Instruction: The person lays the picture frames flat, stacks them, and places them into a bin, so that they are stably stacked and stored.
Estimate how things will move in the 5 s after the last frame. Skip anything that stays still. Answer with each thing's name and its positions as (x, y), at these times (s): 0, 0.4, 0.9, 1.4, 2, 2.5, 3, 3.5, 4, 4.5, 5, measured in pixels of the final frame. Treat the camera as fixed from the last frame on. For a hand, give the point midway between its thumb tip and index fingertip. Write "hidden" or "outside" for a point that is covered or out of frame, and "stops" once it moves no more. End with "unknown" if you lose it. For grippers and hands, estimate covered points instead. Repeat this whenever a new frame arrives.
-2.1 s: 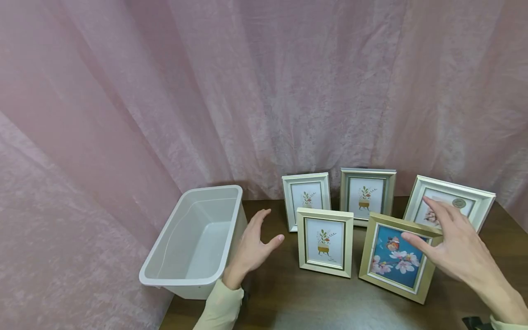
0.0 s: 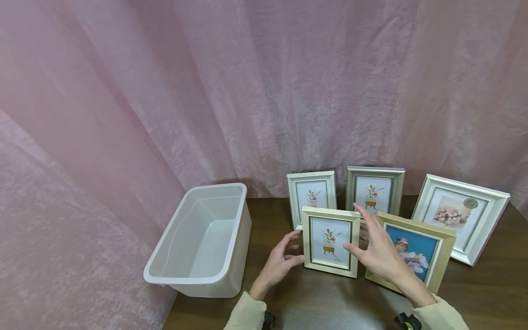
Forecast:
left hand: (299, 243) (299, 241) (299, 243) (299, 245) (297, 246) (296, 243) (293, 250) (290, 246) (292, 248) (289, 252) (287, 256)
right hand: (346, 223) (342, 225) (338, 232) (338, 235) (342, 235) (347, 236) (354, 236) (356, 236) (355, 237) (353, 240) (353, 244)

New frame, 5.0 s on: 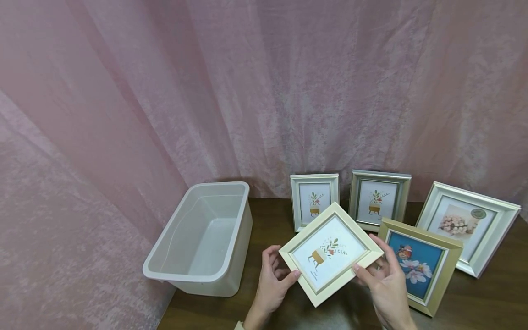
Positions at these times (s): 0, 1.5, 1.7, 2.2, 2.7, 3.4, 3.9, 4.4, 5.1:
cream picture frame with plant print: (329, 252) (318, 264) (316, 266) (317, 271) stops
left hand: (287, 258) (277, 253) (278, 256) (286, 269) (284, 275) (283, 275) (284, 274) stops
right hand: (356, 249) (344, 272) (343, 277) (342, 284) (341, 287) (340, 288) (339, 289) (339, 287) (341, 293)

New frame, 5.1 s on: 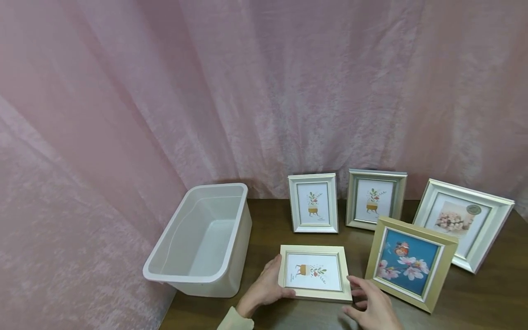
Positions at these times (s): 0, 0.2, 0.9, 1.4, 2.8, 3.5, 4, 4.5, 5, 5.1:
gold picture frame with blue floral print: (408, 262) (408, 262) (408, 262) (408, 262) (408, 263) (408, 264) (406, 262) (407, 257) (400, 251) (399, 251)
left hand: (286, 271) (286, 270) (317, 263) (346, 260) (367, 266) (368, 269) (365, 267) (358, 262) (348, 254) (346, 253)
right hand: (341, 291) (344, 289) (403, 270) (436, 251) (431, 246) (431, 247) (432, 246) (437, 244) stops

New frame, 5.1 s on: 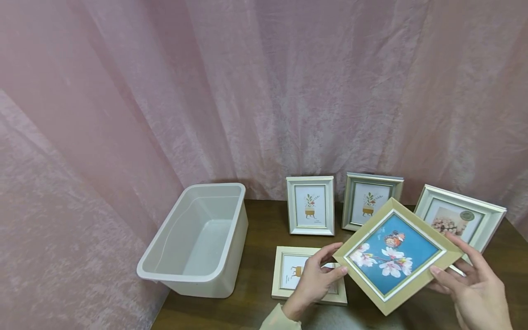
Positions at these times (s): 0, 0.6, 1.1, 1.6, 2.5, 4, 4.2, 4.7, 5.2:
gold picture frame with blue floral print: (395, 254) (391, 256) (384, 256) (386, 255) (387, 255) (357, 258) (350, 260) (332, 261) (317, 265)
left hand: (342, 255) (336, 252) (337, 253) (334, 253) (329, 253) (315, 271) (310, 271) (294, 270) (284, 270)
right hand: (433, 248) (434, 256) (427, 258) (427, 258) (426, 258) (391, 270) (381, 270) (362, 275) (345, 279)

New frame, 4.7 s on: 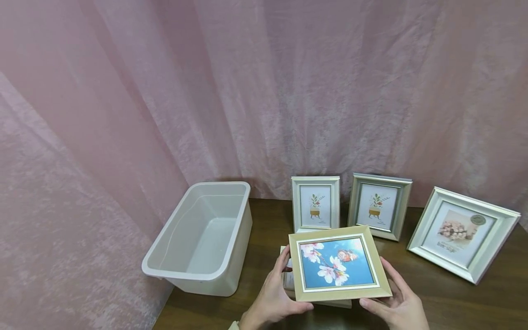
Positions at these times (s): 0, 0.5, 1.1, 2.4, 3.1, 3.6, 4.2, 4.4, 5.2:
gold picture frame with blue floral print: (337, 263) (321, 266) (313, 268) (313, 271) stops
left hand: (297, 271) (287, 270) (283, 269) (282, 273) (282, 274) (281, 272) (283, 259) (285, 246) (292, 215)
right hand: (366, 277) (350, 281) (340, 285) (339, 287) (340, 288) (340, 263) (339, 222) (339, 211) (334, 198)

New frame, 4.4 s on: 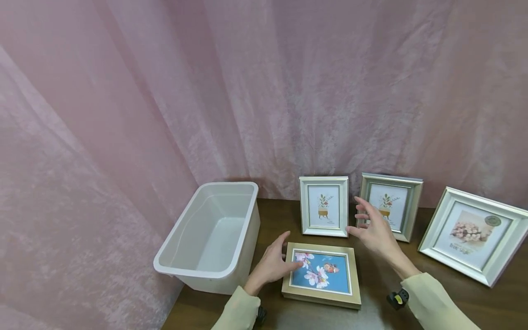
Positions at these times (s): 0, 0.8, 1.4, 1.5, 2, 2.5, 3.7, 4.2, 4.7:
silvery white picture frame with plant print: (324, 206) (324, 206) (322, 208) (322, 208) (320, 207) (320, 204) (335, 207) (336, 218) (337, 222)
left hand: (293, 246) (300, 215) (301, 213) (301, 213) (299, 211) (298, 206) (292, 210) (293, 216) (295, 220)
right hand: (347, 212) (342, 199) (340, 193) (339, 193) (337, 194) (339, 192) (365, 211) (367, 225) (368, 231)

